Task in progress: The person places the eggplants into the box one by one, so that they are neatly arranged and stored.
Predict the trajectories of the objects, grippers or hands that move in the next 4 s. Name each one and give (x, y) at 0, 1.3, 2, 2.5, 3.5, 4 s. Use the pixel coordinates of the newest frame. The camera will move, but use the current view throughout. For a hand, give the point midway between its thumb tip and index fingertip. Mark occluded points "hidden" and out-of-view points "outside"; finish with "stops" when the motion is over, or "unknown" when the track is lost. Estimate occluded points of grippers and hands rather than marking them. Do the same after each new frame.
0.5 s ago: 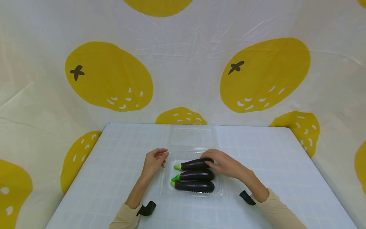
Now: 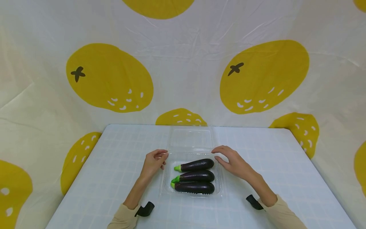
clear plastic clamshell box: (192, 163) (192, 163) (192, 162) (193, 159) stops
left hand: (167, 154) (166, 142) (167, 142) (168, 140) (168, 137) (166, 139)
right hand: (214, 157) (217, 142) (216, 141) (219, 138) (221, 135) (222, 139)

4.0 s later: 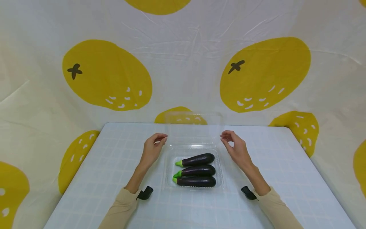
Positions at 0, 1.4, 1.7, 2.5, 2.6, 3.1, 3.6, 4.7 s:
clear plastic clamshell box: (194, 156) (194, 166) stops
left hand: (166, 138) (163, 150) (164, 154) (164, 161) (164, 163) (163, 178) (163, 189) (162, 189)
right hand: (222, 138) (224, 152) (222, 157) (222, 163) (223, 164) (224, 174) (225, 184) (226, 192)

